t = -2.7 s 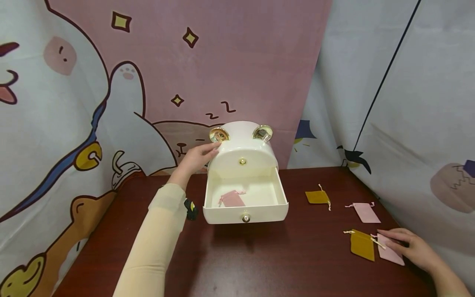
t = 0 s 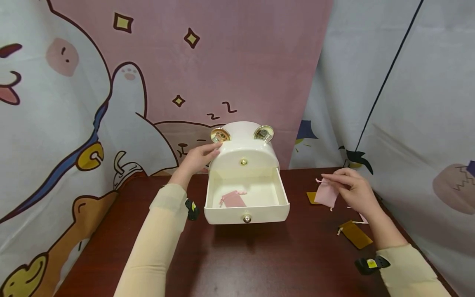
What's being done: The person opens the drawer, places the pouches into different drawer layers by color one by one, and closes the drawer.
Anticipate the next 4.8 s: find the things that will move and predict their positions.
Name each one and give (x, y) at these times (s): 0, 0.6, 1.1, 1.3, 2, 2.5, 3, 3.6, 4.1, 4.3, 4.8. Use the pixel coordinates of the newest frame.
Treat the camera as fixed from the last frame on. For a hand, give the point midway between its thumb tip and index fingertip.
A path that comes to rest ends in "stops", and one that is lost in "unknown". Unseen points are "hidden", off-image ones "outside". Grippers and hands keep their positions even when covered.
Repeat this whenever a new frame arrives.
pink drawstring pouch: (327, 193) (296, 182) (274, 183) (270, 186) (262, 195) stops
right hand: (334, 181) (301, 171) (276, 171) (271, 173) (267, 175) (283, 177) (304, 186) (336, 194) (352, 196) (356, 198) (363, 204)

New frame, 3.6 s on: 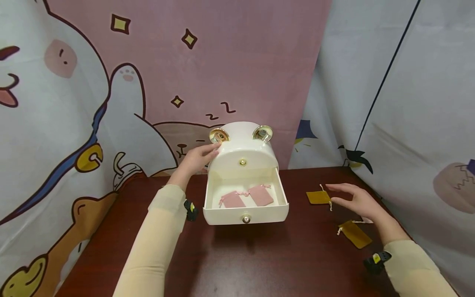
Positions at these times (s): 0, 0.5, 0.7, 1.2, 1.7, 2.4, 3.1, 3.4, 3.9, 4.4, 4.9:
pink drawstring pouch: (367, 219) (367, 219) (367, 219) (367, 219) (367, 213) (368, 214) (368, 215) (369, 216) (370, 216) (370, 207) (356, 196)
right hand: (335, 193) (352, 196) (356, 198) (363, 203) (367, 207) (370, 208) (374, 208) (376, 208) (379, 208) (381, 198) (369, 186)

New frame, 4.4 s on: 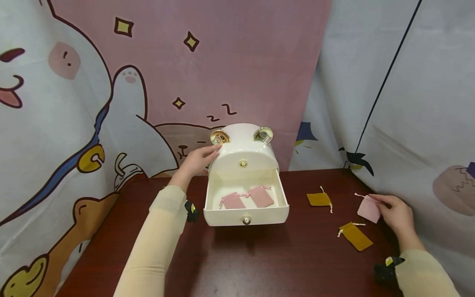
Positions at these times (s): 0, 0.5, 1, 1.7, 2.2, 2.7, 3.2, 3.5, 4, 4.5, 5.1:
pink drawstring pouch: (370, 209) (356, 197) (333, 191) (310, 181) (293, 175) (273, 181) (259, 186) (254, 187) (250, 199) stops
right hand: (381, 199) (369, 188) (344, 182) (320, 171) (303, 164) (282, 170) (267, 174) (260, 174) (258, 174) (264, 184) (265, 206)

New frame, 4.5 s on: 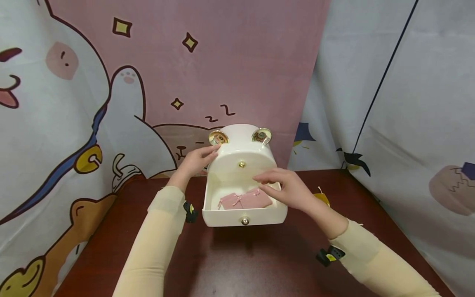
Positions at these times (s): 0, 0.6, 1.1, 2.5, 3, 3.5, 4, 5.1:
cream rectangular drawer with gold knob: (244, 205) (244, 205) (244, 205) (245, 204) (244, 197) (243, 186) (242, 182) (242, 180)
right hand: (262, 185) (263, 207) (259, 223) (249, 222) (249, 210) (248, 194) (247, 185) (251, 191)

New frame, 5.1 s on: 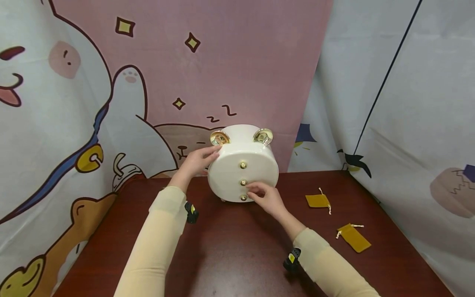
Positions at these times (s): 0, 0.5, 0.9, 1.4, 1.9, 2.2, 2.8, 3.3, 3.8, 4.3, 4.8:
cream curved drawer with gold knob: (243, 196) (243, 196) (243, 196) (242, 197) (243, 196) (243, 197) (244, 203) (244, 209) (245, 216) (246, 219) (246, 220)
right hand: (252, 192) (249, 201) (246, 199) (246, 199) (247, 199) (247, 203) (248, 216) (249, 227) (250, 238) (251, 245) (253, 247)

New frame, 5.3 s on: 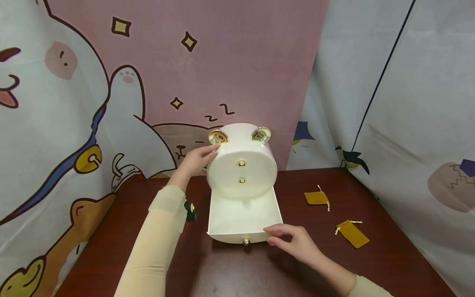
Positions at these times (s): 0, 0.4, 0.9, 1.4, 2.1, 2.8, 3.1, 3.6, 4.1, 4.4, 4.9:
mustard yellow drawstring pouch: (353, 234) (353, 234) (353, 234) (353, 234) (353, 234) (352, 235) (352, 236) (352, 236) (346, 233) (335, 225) (317, 215)
right hand: (273, 237) (292, 230) (312, 222) (334, 216) (344, 221) (346, 225) (345, 226) (347, 226) (344, 220) (335, 213) (319, 201)

